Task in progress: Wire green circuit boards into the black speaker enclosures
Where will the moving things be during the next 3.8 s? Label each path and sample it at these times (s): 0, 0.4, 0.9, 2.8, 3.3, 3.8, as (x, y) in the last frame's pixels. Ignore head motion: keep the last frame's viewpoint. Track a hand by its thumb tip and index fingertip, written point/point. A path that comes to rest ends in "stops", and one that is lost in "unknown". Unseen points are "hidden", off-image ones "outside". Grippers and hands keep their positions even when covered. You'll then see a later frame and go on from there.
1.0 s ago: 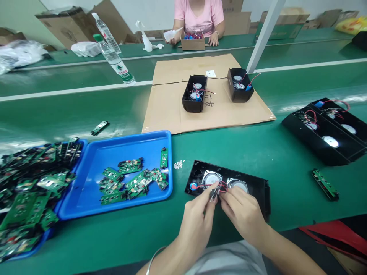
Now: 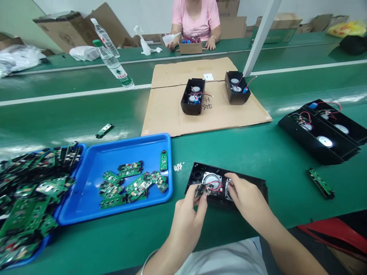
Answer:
black speaker enclosure: (227, 189) (227, 189) (227, 189) (227, 189) (227, 189) (272, 156)
black speaker enclosure: (315, 136) (315, 136) (315, 136) (315, 130) (317, 130) (310, 130)
green circuit board: (201, 190) (204, 190) (213, 192) (208, 168) (208, 168) (249, 141)
left hand: (206, 194)/(208, 191) (210, 191)/(207, 191) (218, 195)/(215, 193) unknown
right hand: (230, 186)/(224, 180) (239, 187)/(235, 188) (231, 192)/(226, 195) (302, 144)/(313, 134) (309, 134)/(317, 132) (317, 126)/(322, 126)

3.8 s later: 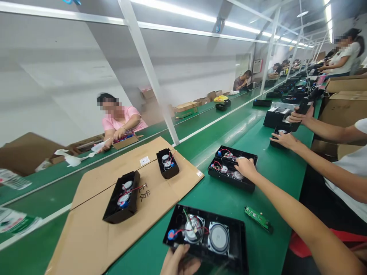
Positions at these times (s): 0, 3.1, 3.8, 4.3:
black speaker enclosure: (206, 237) (229, 172) stops
black speaker enclosure: (123, 197) outside outside outside
black speaker enclosure: (231, 174) (147, 238) (147, 238) hidden
green circuit board: (190, 222) (213, 175) stops
left hand: (191, 238)/(187, 234) outside outside outside
right hand: (235, 166)/(237, 163) outside outside outside

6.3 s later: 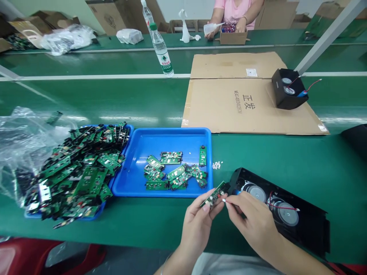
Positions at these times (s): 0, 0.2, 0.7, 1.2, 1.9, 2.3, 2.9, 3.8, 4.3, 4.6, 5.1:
green circuit board: (214, 196) (220, 199) (226, 200) (233, 204) (240, 207) (241, 207) (241, 206) (240, 211) (230, 223) (262, 222) (261, 208)
left hand: (210, 203)/(213, 192) (217, 209)/(217, 200) (227, 216)/(224, 192) (236, 223)/(234, 196) (244, 228)/(239, 200) (244, 227)/(239, 200) (244, 227)/(237, 200) (239, 228)/(238, 204) (242, 232)/(235, 218) (276, 232)/(265, 219) (269, 209)/(263, 202)
right hand: (230, 203)/(226, 205) (234, 203)/(229, 204) (239, 203)/(236, 204) (248, 207)/(246, 216) (257, 208)/(253, 217) (259, 209)/(255, 217) (261, 209)/(254, 216) (254, 214)/(245, 216) (287, 208)/(279, 203) (317, 220)/(294, 204) (291, 213)/(283, 212)

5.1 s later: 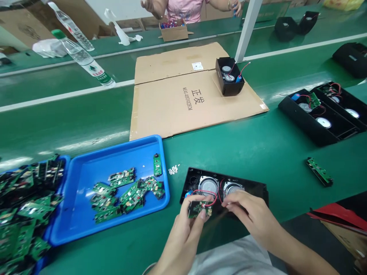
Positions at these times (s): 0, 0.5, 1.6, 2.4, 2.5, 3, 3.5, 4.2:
green circuit board: (201, 209) (202, 202) (208, 204) (200, 207) (201, 209) (206, 200) (210, 197) (212, 199)
left hand: (205, 209)/(206, 200) (205, 204)/(206, 195) (211, 207)/(217, 196) (204, 210)/(209, 205) (206, 208)/(211, 201) (213, 198)/(211, 200) (216, 197)/(211, 200) (214, 201)/(217, 201)
right hand: (230, 203)/(223, 204) (221, 202)/(215, 206) (218, 202)/(214, 196) (233, 190)/(235, 201) (238, 192)/(239, 200) (238, 204)/(234, 212) (228, 199)/(224, 204) (222, 197)/(220, 189)

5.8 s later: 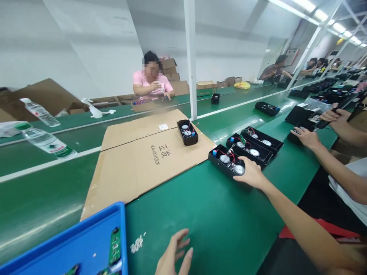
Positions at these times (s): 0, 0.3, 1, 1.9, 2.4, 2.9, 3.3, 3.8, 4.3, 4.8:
black speaker enclosure: (231, 164) (238, 158) (240, 161) stops
black speaker enclosure: (187, 132) (187, 132) (188, 131) (207, 216) (189, 237) stops
green circuit board: hidden hidden hidden hidden hidden hidden hidden outside (120, 269) outside
right hand: (236, 176)/(239, 159) (242, 169)/(245, 155) (232, 216)/(227, 214) (236, 212)/(232, 196) (227, 233)/(228, 219) outside outside (170, 264)/(172, 254) (169, 261)/(168, 259) (157, 267)/outside

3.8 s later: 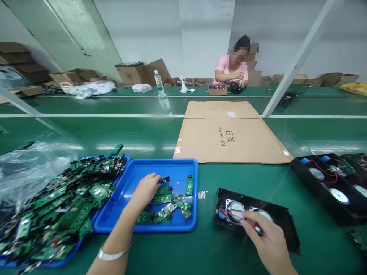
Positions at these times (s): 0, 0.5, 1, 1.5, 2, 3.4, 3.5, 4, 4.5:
green circuit board: (163, 181) (204, 198) (213, 211) (204, 198) (215, 215) (221, 220) (221, 220) (225, 219) (226, 221)
left hand: (159, 183)/(164, 182) (206, 204)/(204, 197) (214, 215)/(217, 208) (206, 199)/(204, 195) (216, 221)/(217, 200) (220, 223)/(223, 200) (220, 224)/(223, 200) (222, 225)/(229, 203) (224, 227)/(226, 203)
right hand: (244, 223)/(243, 217) (245, 220)/(241, 218) (234, 217)/(230, 222) (232, 223)/(226, 226) (226, 220)/(222, 219) (233, 229)/(226, 226) (233, 228)/(226, 227) (234, 230)/(230, 231) (239, 230)/(234, 231)

